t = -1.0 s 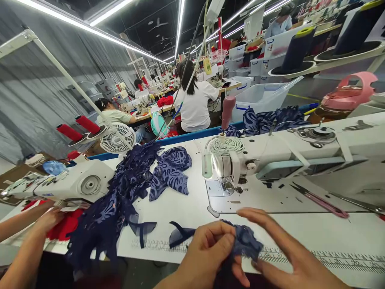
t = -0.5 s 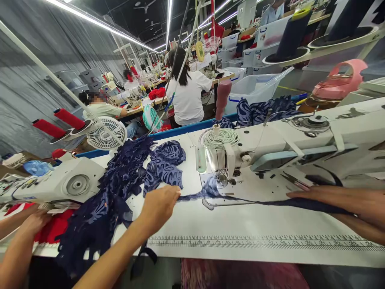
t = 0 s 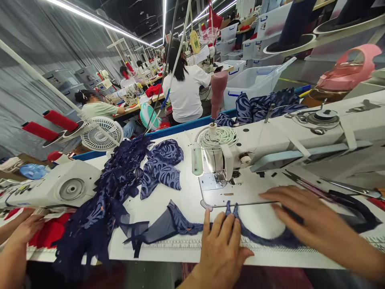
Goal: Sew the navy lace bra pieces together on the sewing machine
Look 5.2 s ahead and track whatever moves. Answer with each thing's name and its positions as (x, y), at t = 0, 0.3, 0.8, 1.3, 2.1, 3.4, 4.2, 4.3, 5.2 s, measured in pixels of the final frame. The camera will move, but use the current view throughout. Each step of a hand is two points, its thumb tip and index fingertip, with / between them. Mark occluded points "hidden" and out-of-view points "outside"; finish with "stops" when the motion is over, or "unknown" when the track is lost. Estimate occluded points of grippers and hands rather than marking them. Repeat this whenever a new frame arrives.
navy lace and mesh bra band: (232, 218) (231, 214) (232, 214) (229, 211) (230, 205) (231, 205) (234, 210) (233, 208) (234, 217)
left hand: (251, 243)/(240, 218) (255, 251)/(240, 221) (262, 255)/(238, 218) (246, 241)/(234, 215) (243, 234)/(235, 210) (244, 236)/(236, 210) (224, 213)/(229, 218) (224, 214)/(230, 220) (243, 219)/(232, 227)
right hand: (274, 203)/(262, 195) (232, 198)/(237, 202) (290, 202)/(274, 193) (245, 216)/(232, 211) (253, 216)/(233, 209) (249, 214)/(233, 210) (246, 210)/(237, 198) (239, 207)/(234, 193) (233, 215)/(226, 195)

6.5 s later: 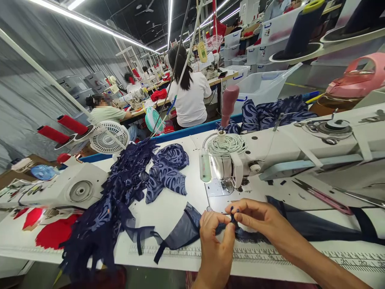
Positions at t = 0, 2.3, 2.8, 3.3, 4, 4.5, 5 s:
navy lace and mesh bra band: (233, 223) (232, 241) (229, 244) (238, 241) (240, 239) (228, 245) (230, 248)
scissors with red and orange handles: (372, 201) (277, 232) (272, 232) (269, 228) (276, 225) (286, 245) (301, 256)
left hand: (228, 224)/(231, 228) (237, 222)/(232, 226) (236, 224)/(233, 229) (236, 215)/(233, 221) (257, 235)/(245, 228) (245, 239)/(242, 243) (246, 245)/(247, 248)
right hand: (235, 213)/(235, 218) (274, 242)/(273, 231) (264, 243)/(284, 245) (253, 247)/(259, 236) (248, 224)/(255, 228) (278, 250)/(279, 241) (298, 257)/(304, 252)

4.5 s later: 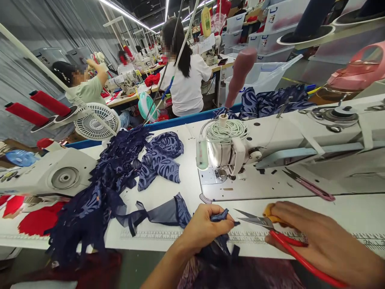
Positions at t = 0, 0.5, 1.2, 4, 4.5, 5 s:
navy lace and mesh bra band: (219, 230) (221, 232) (223, 234) (210, 213) (212, 212) (224, 206)
scissors with red and orange handles: (272, 227) (283, 236) (286, 241) hidden hidden hidden
left hand: (236, 224)/(233, 227) (237, 229)/(237, 232) (238, 233)/(240, 237) (208, 194)/(207, 199) (216, 185)/(210, 183) (215, 201)/(221, 193)
right hand: (265, 233)/(267, 225) (283, 238)/(288, 233) (285, 245)/(306, 251) unknown

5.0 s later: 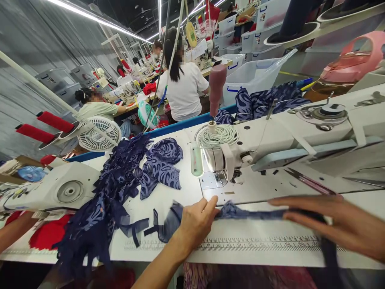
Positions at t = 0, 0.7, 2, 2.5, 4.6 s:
navy lace and mesh bra band: (224, 212) (225, 203) (229, 202) (229, 202) (234, 206)
left hand: (216, 207)/(221, 198) (223, 214)/(227, 208) (229, 218)/(235, 213) (228, 219)/(234, 212) (224, 205)/(223, 191)
right hand: (294, 208)/(273, 201) (239, 210)/(226, 206) (245, 212)/(234, 210) (244, 211)/(235, 210) (256, 195)/(239, 193)

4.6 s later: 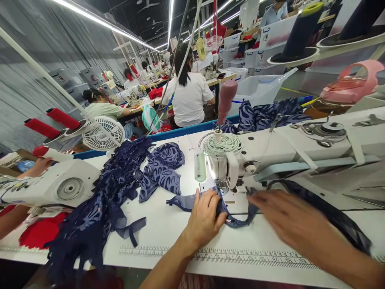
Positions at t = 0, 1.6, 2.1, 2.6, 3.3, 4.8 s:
navy lace and mesh bra band: (235, 214) (246, 211) stops
pair of navy lace bra cups: hidden (155, 179) (123, 167) (136, 218) (173, 240) (174, 234)
left hand: (224, 212)/(223, 198) (164, 175)/(160, 180) (99, 153)/(100, 156) unknown

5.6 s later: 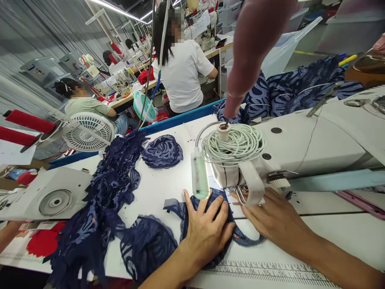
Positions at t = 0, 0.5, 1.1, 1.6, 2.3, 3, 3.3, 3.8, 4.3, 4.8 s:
navy lace and mesh bra band: (250, 237) (249, 235) (249, 232) (249, 233) (247, 225) (262, 234) (261, 234) (259, 235) (254, 237) (249, 219)
pair of navy lace bra cups: (177, 237) (176, 242) (180, 234) (182, 236) (181, 232) (181, 237) (182, 235) (183, 232) (184, 231) (187, 229)
left hand: (233, 223)/(230, 205) (232, 228)/(228, 208) (232, 213)/(230, 201) (233, 216)/(231, 202) (230, 208)/(230, 195) (231, 214)/(232, 200) (228, 211)/(230, 197) (239, 246)/(233, 220) (222, 211)/(225, 209) (229, 219)/(237, 212)

